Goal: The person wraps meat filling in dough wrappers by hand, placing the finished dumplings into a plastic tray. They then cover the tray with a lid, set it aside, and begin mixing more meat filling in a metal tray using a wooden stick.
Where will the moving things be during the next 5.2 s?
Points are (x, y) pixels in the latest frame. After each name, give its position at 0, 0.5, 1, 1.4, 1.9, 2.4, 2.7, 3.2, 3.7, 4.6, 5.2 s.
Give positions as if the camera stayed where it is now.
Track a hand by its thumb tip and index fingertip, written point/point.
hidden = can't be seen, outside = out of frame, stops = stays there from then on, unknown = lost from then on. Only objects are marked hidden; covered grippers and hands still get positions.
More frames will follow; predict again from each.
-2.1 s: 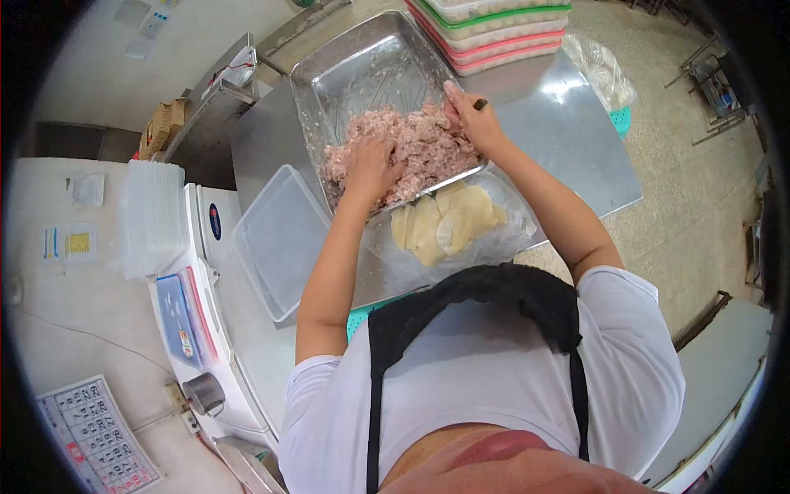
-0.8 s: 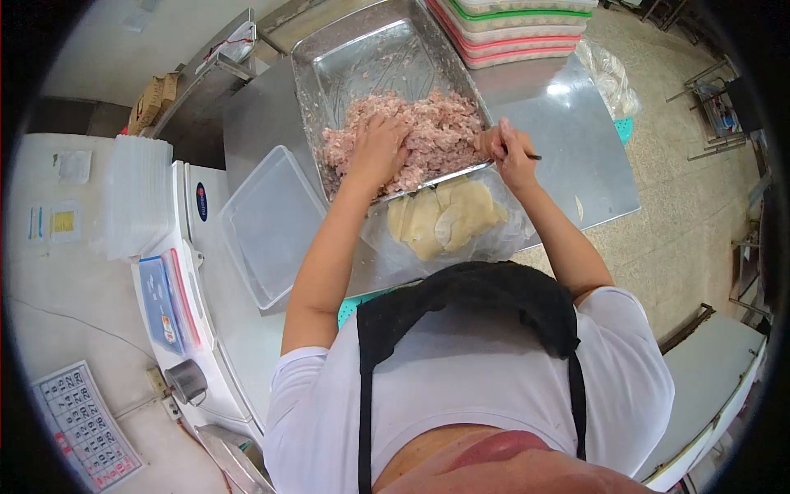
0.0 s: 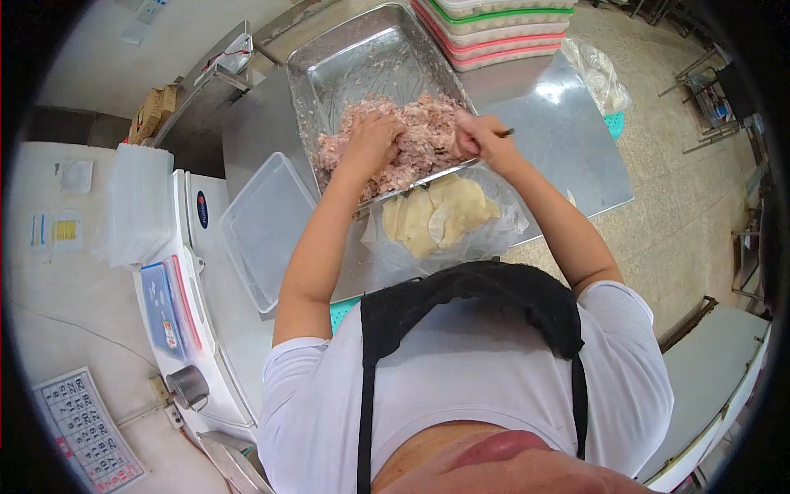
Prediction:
dark wooden mixing stick: (475, 140) (507, 99) (433, 90) (420, 122) (393, 108) (467, 78) (484, 97) (482, 110) (423, 79) (410, 117) (489, 126)
left hand: (391, 144)/(400, 128) (407, 152)/(407, 128) (403, 150)/(400, 131) (387, 138)/(388, 125) (388, 140)/(388, 125) (409, 143)/(401, 124) (413, 122)/(408, 108) (416, 126)/(406, 111) (413, 127)/(397, 110) (398, 153)/(385, 138) (417, 144)/(412, 132)
right hand: (467, 106)/(485, 141) (512, 62)/(508, 104) (412, 53)/(423, 91) (390, 108)/(409, 131) (358, 81)/(380, 103) (448, 38)/(455, 67) (471, 58)/(473, 86) (467, 75)/(469, 104) (395, 38)/(414, 73) (377, 92)/(403, 121) (476, 90)/(479, 122)

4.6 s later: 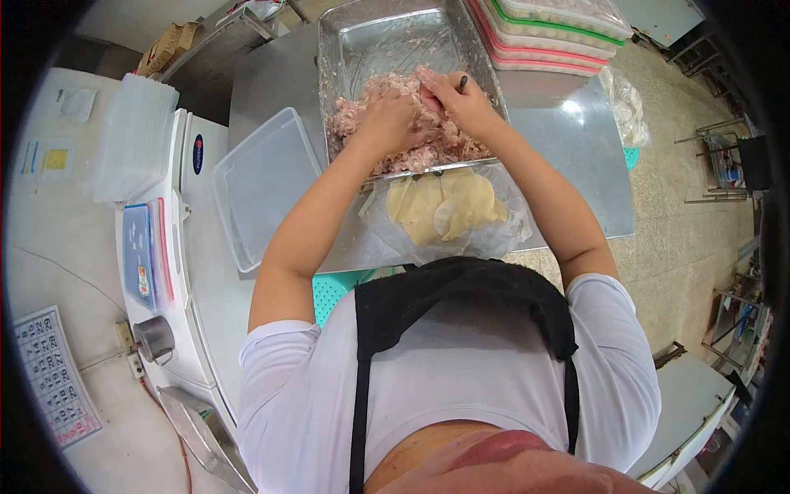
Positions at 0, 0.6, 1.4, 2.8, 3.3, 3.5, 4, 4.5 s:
dark wooden mixing stick: (449, 101) (526, 132) (543, 122) (473, 94) (458, 108) (467, 124) (505, 141) (546, 72)
pink minced meat filling: (412, 125) (433, 126) (429, 128) (432, 124) (413, 122) (409, 122) (436, 117) (454, 124)
left hand: (420, 134)/(410, 117) (444, 130)/(441, 117) (467, 146)/(466, 134) (411, 134)/(405, 119) (409, 126)/(398, 96) (423, 130)/(412, 110) (418, 132)/(424, 116) (439, 112)/(426, 103)
right hand: (423, 68)/(440, 104) (522, 93)/(515, 125) (529, 78)/(529, 120) (455, 57)/(464, 93) (434, 83)/(447, 114) (448, 95)/(459, 125) (490, 110)/(495, 139) (531, 29)/(532, 73)

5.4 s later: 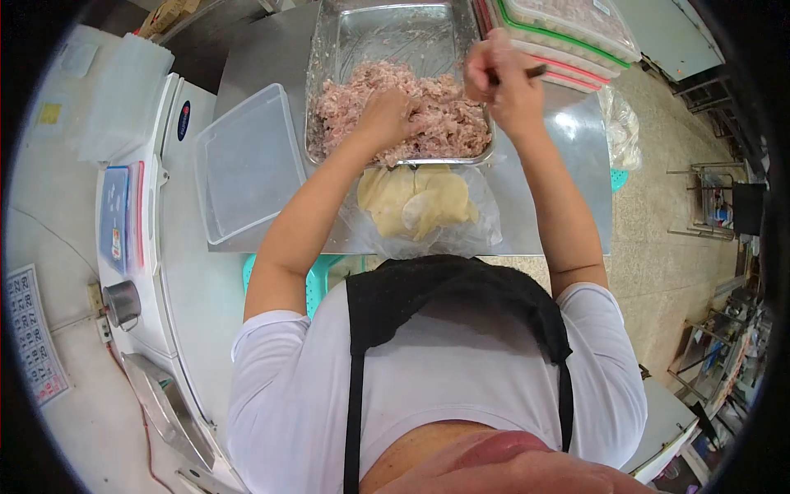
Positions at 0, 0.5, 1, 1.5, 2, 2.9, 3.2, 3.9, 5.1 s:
dark wooden mixing stick: (496, 78) (472, 103) (482, 106) (461, 119) (505, 118) (356, 57) (444, 87) (419, 94) (358, 47)
pink minced meat filling: (402, 115) (394, 115) (409, 116) (405, 121) (418, 117) (344, 124) (374, 117) (366, 129) (353, 120)
left hand: (424, 121)/(416, 108) (418, 121)/(411, 107) (418, 129)/(418, 112) (421, 127)/(424, 109) (414, 103)/(415, 90) (319, 98)/(313, 80) (321, 101)/(315, 82) (319, 104)/(311, 88) (301, 107)/(292, 88)
right hand: (478, 38)/(476, 86) (484, 48)/(479, 93) (467, 66)/(468, 103) (446, 90)/(453, 123) (510, 74)/(512, 107) (329, 21)/(351, 58) (414, 54)/(429, 86) (395, 63)/(415, 96) (343, 17)/(345, 41)

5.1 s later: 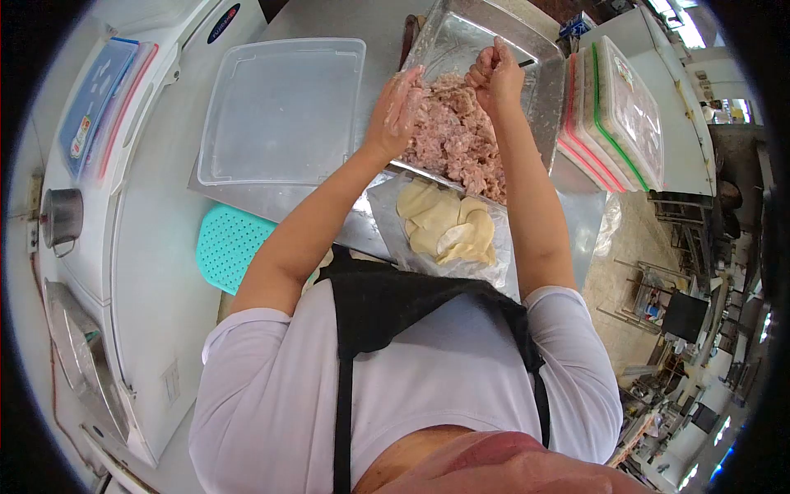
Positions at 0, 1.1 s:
dark wooden mixing stick: (496, 73) (512, 86)
left hand: (419, 92)/(420, 67) (428, 101)/(429, 82)
right hand: (501, 38)/(490, 60) (525, 60)/(516, 71)

